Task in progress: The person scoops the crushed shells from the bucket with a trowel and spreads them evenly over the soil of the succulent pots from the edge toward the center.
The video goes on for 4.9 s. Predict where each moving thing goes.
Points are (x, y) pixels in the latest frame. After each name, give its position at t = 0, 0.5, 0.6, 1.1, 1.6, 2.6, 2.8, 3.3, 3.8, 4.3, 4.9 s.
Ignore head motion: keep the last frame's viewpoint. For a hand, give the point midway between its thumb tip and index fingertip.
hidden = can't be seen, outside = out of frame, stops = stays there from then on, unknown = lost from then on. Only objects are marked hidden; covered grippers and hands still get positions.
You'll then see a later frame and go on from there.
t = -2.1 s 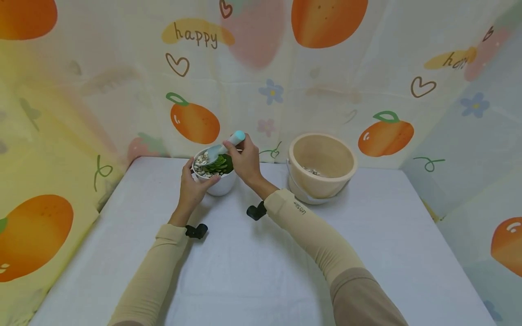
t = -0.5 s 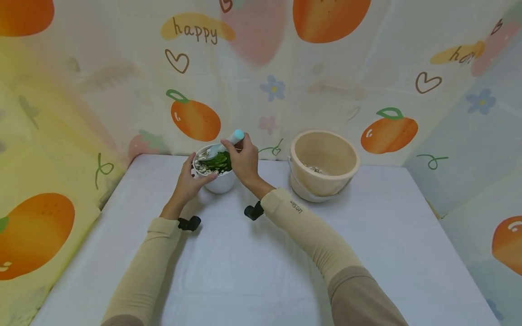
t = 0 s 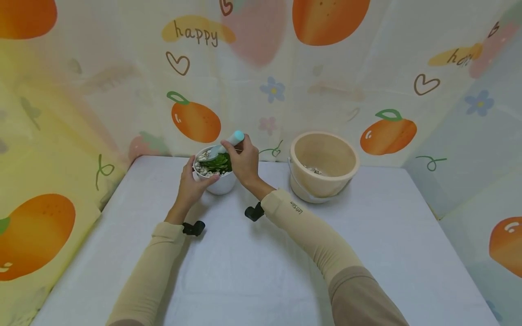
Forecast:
right hand: (221, 141) (223, 140) (223, 140) (224, 142) (224, 137) (227, 130) (227, 130) (226, 132) (224, 130) (228, 128) (233, 133)

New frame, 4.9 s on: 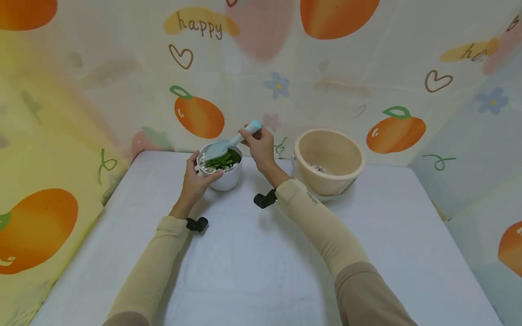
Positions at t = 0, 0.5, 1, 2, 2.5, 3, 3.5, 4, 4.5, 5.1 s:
light blue trowel: (232, 141) (236, 143) (244, 138) (276, 123) (298, 121) (320, 120) (333, 122) (337, 135) (331, 149) (326, 155)
left hand: (206, 161) (206, 161) (207, 161) (206, 155) (218, 146) (236, 142) (262, 151) (279, 157) (292, 159) (298, 160)
right hand: (237, 129) (244, 130) (252, 123) (284, 108) (307, 104) (329, 103) (341, 103) (337, 117) (327, 136) (316, 147)

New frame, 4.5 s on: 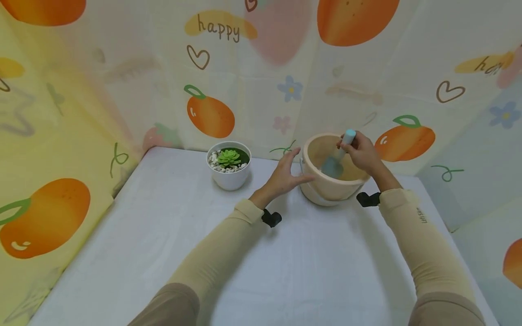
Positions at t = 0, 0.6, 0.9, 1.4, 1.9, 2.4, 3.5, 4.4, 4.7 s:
light blue trowel: (340, 154) (334, 160) (335, 158) (337, 162) (335, 160) (334, 160) (338, 157) (352, 150) (352, 148)
right hand: (336, 141) (325, 151) (328, 151) (328, 154) (330, 148) (327, 149) (343, 141) (367, 137) (369, 135)

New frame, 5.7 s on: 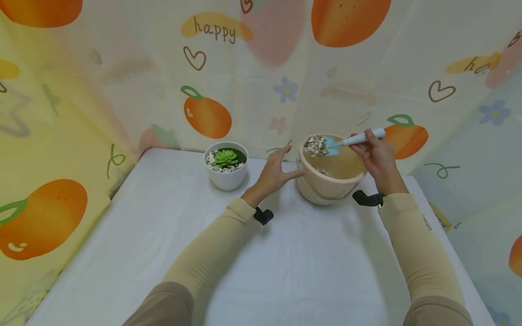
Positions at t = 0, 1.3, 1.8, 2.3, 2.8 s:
light blue trowel: (343, 142) (308, 135) (290, 134) (274, 134) (263, 139)
left hand: (293, 158) (255, 147) (238, 147) (224, 147) (215, 151)
right hand: (361, 130) (324, 123) (306, 123) (290, 123) (276, 128)

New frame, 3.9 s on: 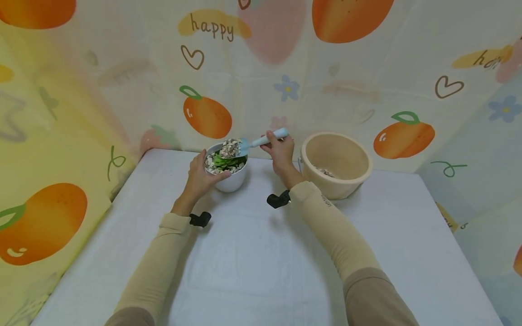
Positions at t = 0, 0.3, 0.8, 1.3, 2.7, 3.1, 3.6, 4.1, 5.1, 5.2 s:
light blue trowel: (254, 143) (252, 143) (247, 143) (243, 143) (247, 144) (245, 143) (244, 144) stops
right hand: (263, 132) (262, 133) (255, 133) (250, 133) (254, 135) (253, 134) (251, 134) (248, 135) stops

